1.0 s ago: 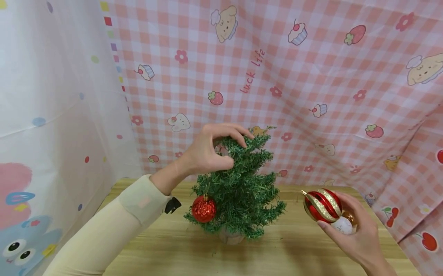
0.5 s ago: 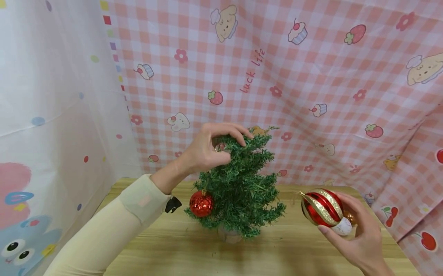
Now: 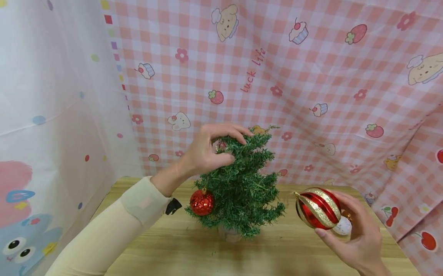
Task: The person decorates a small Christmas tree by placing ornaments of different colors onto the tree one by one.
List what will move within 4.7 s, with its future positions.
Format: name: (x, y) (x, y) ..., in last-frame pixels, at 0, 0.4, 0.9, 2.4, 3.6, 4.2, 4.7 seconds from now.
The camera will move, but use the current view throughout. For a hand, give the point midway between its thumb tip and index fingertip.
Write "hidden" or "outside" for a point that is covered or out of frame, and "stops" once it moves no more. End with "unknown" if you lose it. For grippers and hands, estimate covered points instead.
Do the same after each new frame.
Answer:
red and gold striped ornament: (318, 209) (316, 207) (314, 208) (297, 212) (288, 201) (277, 212) (273, 219)
left hand: (236, 150) (237, 152) (240, 177) (252, 197) (249, 185) (247, 186) (246, 188)
right hand: (320, 207) (317, 205) (315, 205) (300, 211) (290, 199) (280, 209) (275, 216)

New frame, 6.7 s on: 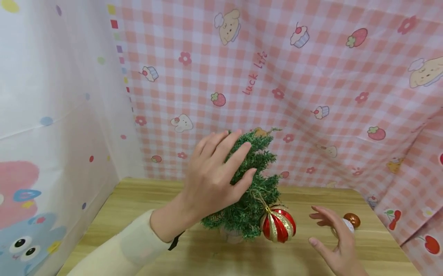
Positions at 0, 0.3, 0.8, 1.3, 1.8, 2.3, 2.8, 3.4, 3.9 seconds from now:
red and gold striped ornament: (278, 225) (278, 225) (278, 225) (277, 228) (270, 233) (266, 236) (261, 238) (253, 242) (249, 243)
left hand: (250, 156) (253, 152) (248, 150) (243, 150) (241, 151) (239, 153) (237, 152) (232, 152) (232, 151)
right hand: (305, 216) (316, 216) (323, 218) (326, 220) (327, 221) (329, 223) (333, 225) (336, 225) (335, 219)

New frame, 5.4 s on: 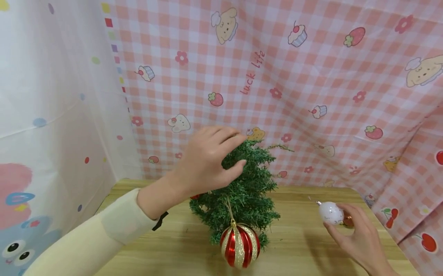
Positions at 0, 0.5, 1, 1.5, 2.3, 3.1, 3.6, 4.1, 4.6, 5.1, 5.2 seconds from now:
red and gold striped ornament: (240, 246) (240, 246) (230, 246) (213, 244) (203, 237) stops
white speckled ornament: (332, 214) (329, 214) (324, 215) (320, 219) (310, 228) (307, 231) (304, 235) (297, 240) (289, 244) (284, 240) (282, 239)
left hand: (245, 149) (247, 148) (245, 150) (246, 153) (245, 154) (244, 155) (242, 181) (257, 213) (258, 221) (247, 217) (245, 216)
right hand: (325, 211) (324, 212) (320, 213) (317, 218) (308, 225) (304, 229) (302, 232) (295, 238) (288, 241) (282, 237) (280, 236)

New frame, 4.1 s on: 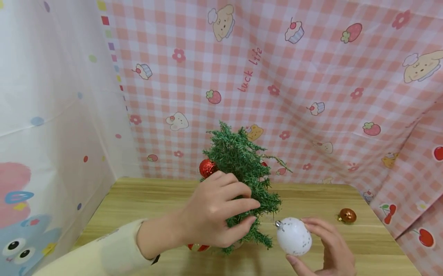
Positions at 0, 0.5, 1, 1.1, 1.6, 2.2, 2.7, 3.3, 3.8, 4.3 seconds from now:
white speckled ornament: (294, 236) (286, 239) (281, 235) (279, 235) (274, 231) (274, 230) (271, 229) (266, 242) (255, 249) (254, 251)
left hand: (254, 210) (256, 217) (245, 214) (243, 213) (240, 207) (238, 207) (235, 207) stops
right hand: (292, 234) (285, 237) (279, 233) (277, 232) (272, 229) (272, 228) (268, 226) (261, 238) (252, 245) (250, 248)

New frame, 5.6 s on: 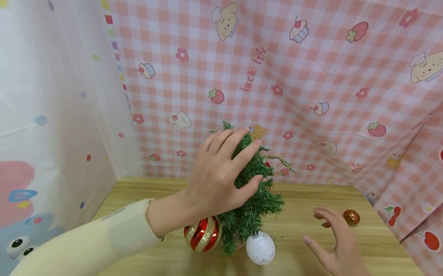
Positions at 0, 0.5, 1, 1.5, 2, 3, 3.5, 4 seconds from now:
red and gold striped ornament: (202, 232) (202, 232) (201, 231) (197, 223) (195, 210) (195, 200) (195, 195) (194, 193)
white speckled ornament: (260, 248) (260, 248) (260, 249) (253, 249) (242, 245) (233, 242) (229, 239) (227, 238)
left hand: (258, 159) (257, 155) (251, 156) (248, 152) (249, 151) (245, 150) stops
right hand: (300, 218) (312, 212) (321, 208) (336, 210) (342, 213) (343, 214) (339, 211) (339, 209)

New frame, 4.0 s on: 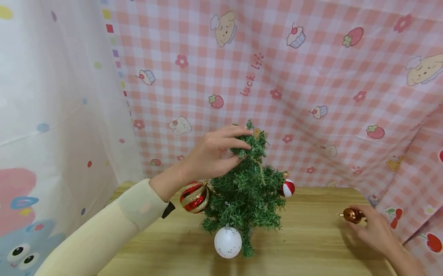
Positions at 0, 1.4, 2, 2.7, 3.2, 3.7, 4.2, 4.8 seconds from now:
small shiny bronze ornament: (353, 215) (340, 208) (328, 204) (317, 197) (300, 191) (287, 189) (283, 187) (280, 180)
left hand: (244, 152) (236, 162) (236, 181) (248, 191) (256, 193) (260, 197) (255, 194) (245, 181)
right hand: (341, 212) (332, 207) (318, 202) (311, 196) (296, 192) (283, 191) (280, 188) (276, 181)

